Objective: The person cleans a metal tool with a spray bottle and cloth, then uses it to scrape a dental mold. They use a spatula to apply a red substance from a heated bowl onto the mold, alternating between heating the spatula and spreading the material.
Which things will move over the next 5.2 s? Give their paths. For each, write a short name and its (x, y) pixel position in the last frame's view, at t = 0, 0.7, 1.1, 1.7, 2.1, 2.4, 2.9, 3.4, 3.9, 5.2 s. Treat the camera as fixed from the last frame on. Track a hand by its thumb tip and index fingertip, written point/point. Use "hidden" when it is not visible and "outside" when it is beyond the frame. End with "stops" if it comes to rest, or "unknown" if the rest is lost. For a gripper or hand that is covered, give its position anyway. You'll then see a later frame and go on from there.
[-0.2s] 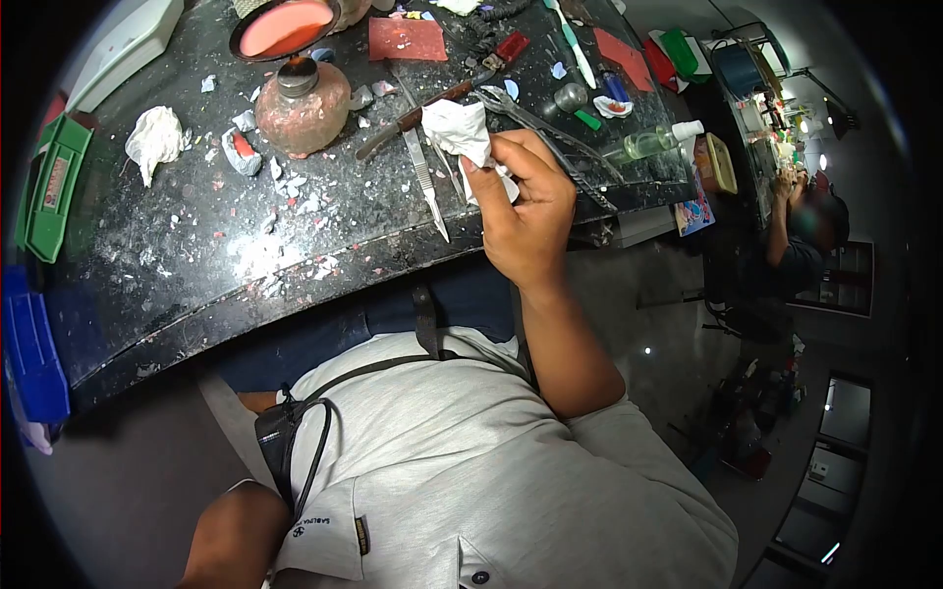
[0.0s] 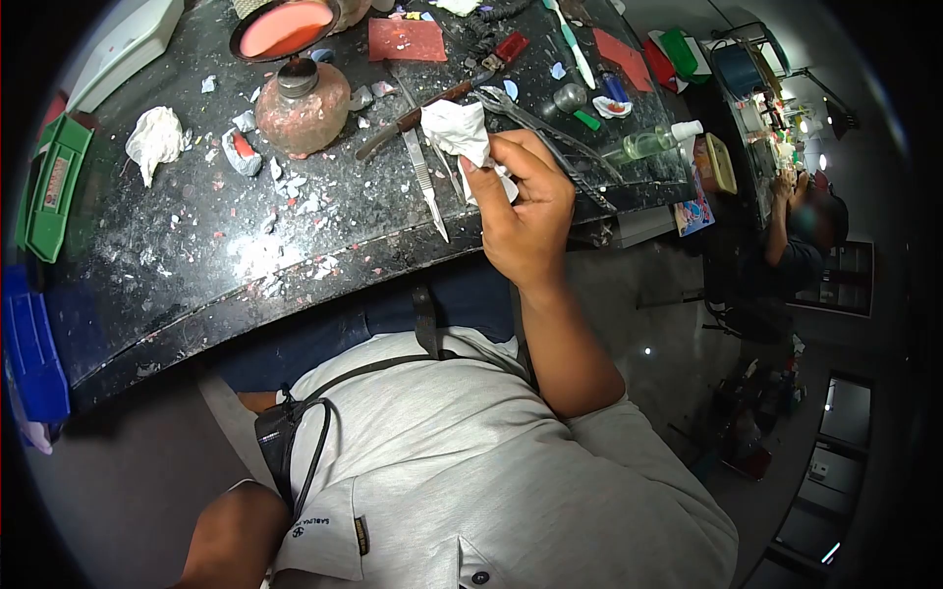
crumpled white tissue: (461, 134) (460, 133) (460, 134) (461, 133) (460, 134) (461, 134) (461, 134) (462, 134) (472, 133) (505, 151)
thin double-ended metal dental tool: hidden hidden hidden hidden hidden hidden hidden hidden (134, 341) (166, 443)
right hand: (470, 166)/(470, 140) (468, 163)/(468, 140) (468, 164)/(469, 140) (470, 165)/(470, 139) (470, 165)/(470, 139) (469, 166)/(469, 140) (472, 166)/(470, 141) (472, 165)/(474, 148) (470, 160)/(468, 143) (506, 180)/(493, 150)

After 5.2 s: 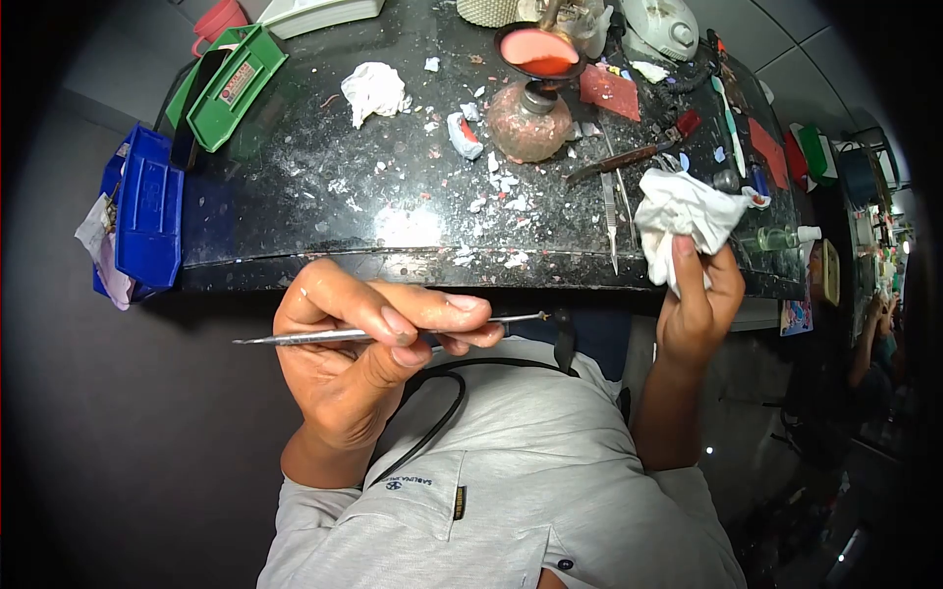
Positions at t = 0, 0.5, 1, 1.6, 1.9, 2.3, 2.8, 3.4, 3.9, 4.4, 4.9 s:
crumpled white tissue: (685, 216) (567, 279) (567, 272) (570, 273) (576, 272) (597, 264) (596, 250) (605, 243) stops
thin double-ended metal dental tool: (386, 333) (409, 322) (404, 316) (403, 324) (387, 360) (361, 332) hidden hidden hidden hidden hidden
left hand: (414, 350)/(370, 322) (442, 334)/(401, 316) (441, 325)/(407, 310) (445, 329)/(421, 316) (457, 330)/(442, 325) (387, 339)/(363, 326) outside unknown
right hand: (681, 239)/(675, 213) (585, 308)/(549, 272) (586, 299)/(548, 263) (598, 302)/(558, 267) (609, 300)/(563, 266) (636, 292)/(583, 247) (628, 282)/(586, 240) (638, 281)/(606, 235) stops

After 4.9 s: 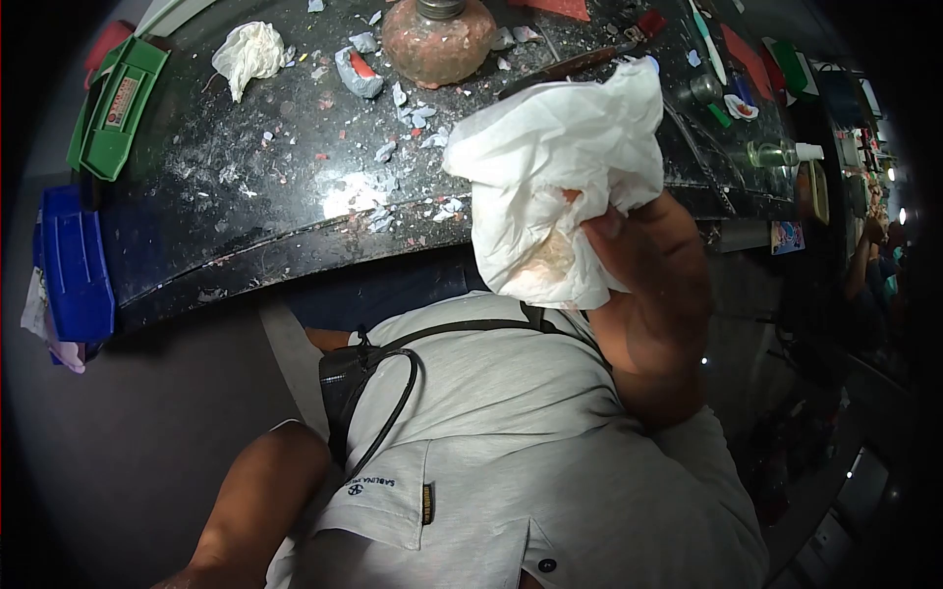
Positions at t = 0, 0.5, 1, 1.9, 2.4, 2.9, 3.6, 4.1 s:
crumpled white tissue: (556, 177) (548, 173) (551, 167) (573, 150) (584, 144) (590, 145) stops
right hand: (608, 223)/(552, 169) (595, 217)/(541, 165) (593, 209)/(540, 159) (620, 175)/(566, 139) (629, 172)/(582, 129) (636, 169)/(590, 132) stops

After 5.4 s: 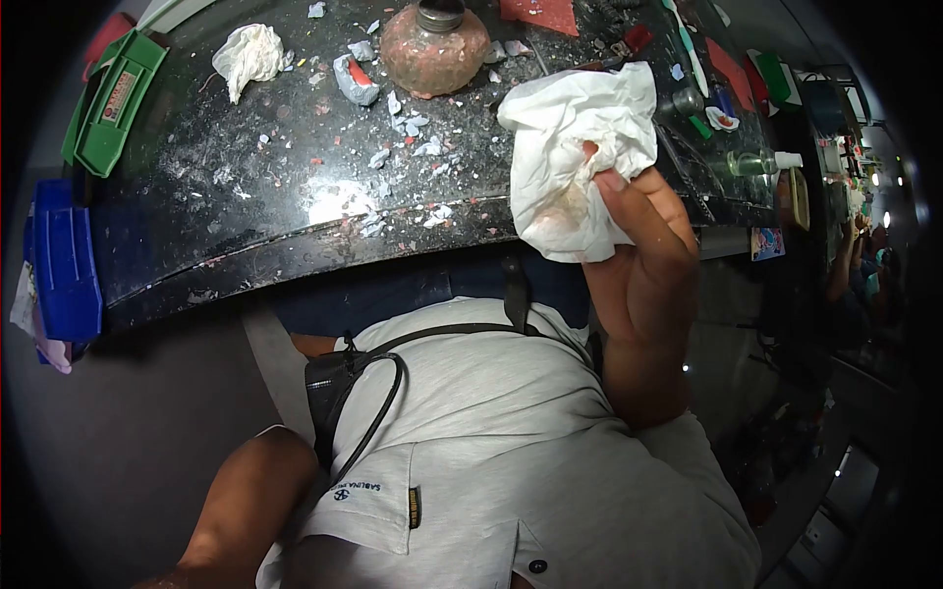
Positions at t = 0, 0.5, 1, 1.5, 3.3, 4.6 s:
crumpled white tissue: (576, 153) (573, 155) (576, 155) hidden (592, 161) (568, 206)
thin double-ended metal dental tool: hidden hidden hidden hidden (169, 355) (347, 331)

